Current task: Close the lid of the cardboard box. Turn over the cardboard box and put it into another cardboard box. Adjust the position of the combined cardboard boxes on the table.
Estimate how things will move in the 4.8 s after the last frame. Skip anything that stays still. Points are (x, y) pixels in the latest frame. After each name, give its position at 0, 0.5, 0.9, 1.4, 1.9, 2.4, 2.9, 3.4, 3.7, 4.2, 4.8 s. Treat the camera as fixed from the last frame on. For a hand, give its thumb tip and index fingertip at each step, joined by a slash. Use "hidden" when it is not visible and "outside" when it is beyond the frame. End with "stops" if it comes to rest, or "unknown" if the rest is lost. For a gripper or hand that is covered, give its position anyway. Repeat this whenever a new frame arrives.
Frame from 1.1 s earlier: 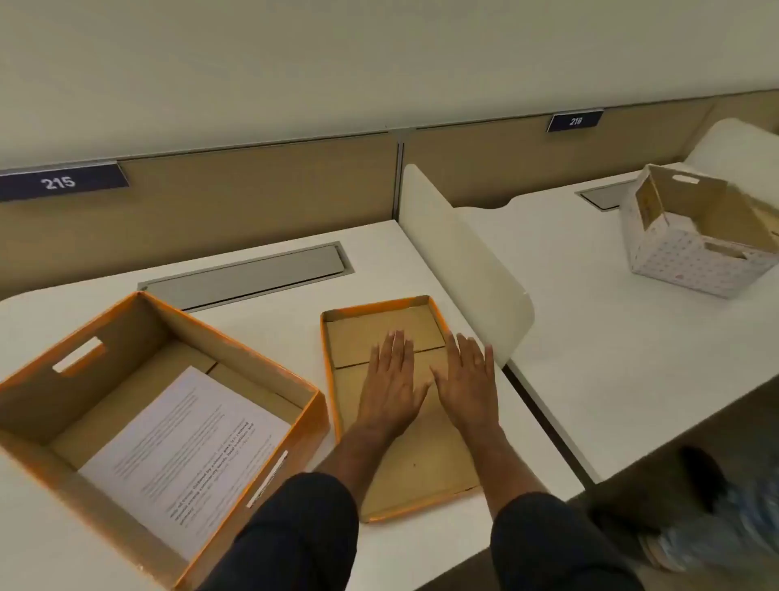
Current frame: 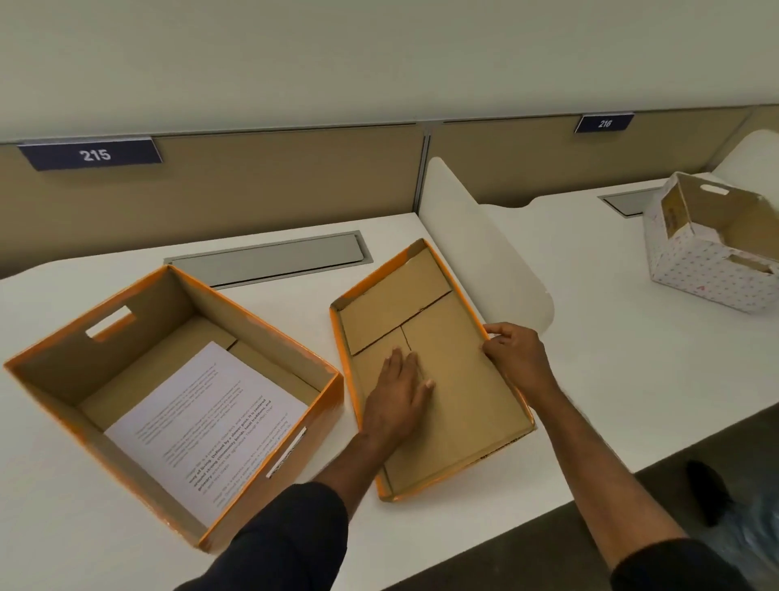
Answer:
orange cardboard box lid: (428, 366) (376, 308) (348, 303) (256, 306) (178, 349) (163, 389) (165, 385) (175, 386) (182, 387) (167, 391) (181, 389)
orange cardboard box with handle slots: (183, 408) (183, 408) (183, 408) (183, 408) (183, 408) (183, 408) (183, 408) (183, 408) (183, 408) (183, 408) (267, 482)
left hand: (429, 377)/(409, 349) (386, 280)/(407, 304) (314, 275)/(318, 276) (165, 286)/(131, 279) (68, 392)/(32, 395) (85, 437)/(40, 423) (248, 507)/(193, 432) (249, 505)/(206, 440) (253, 516)/(211, 450) (214, 494)/(164, 442) (131, 457)/(82, 449)
right hand: (488, 347)/(480, 329) (391, 314)/(394, 294) (382, 302)/(380, 289) (321, 288)/(331, 278) (244, 309)/(266, 284) (229, 368)/(233, 320) (297, 440)/(260, 380) (295, 438)/(269, 383) (297, 439)/(273, 393) (306, 405)/(278, 372) (245, 355)/(246, 309)

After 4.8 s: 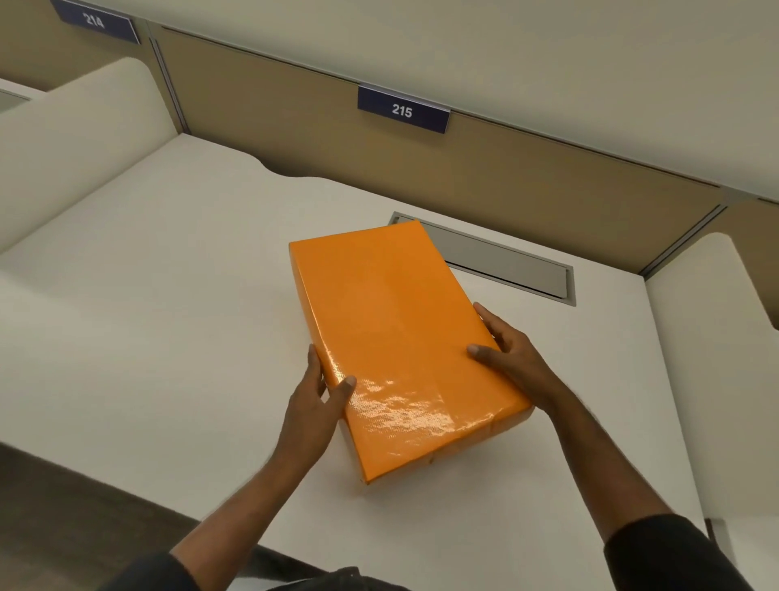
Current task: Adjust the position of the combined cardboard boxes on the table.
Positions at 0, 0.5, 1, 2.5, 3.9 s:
orange cardboard box lid: (399, 339) (332, 284) (215, 203) (146, 158) (130, 114)
orange cardboard box with handle slots: (432, 463) (351, 407) (228, 310) (158, 245) (112, 202)
left hand: (356, 374)/(316, 340) (274, 310)/(250, 280) (151, 220)/(139, 196) (139, 154)/(127, 147) (120, 137)/(117, 107)
right hand: (468, 344)/(476, 300) (402, 287)/(418, 247) (273, 202)/(299, 174) (158, 182)/(167, 159) (104, 136)/(130, 120)

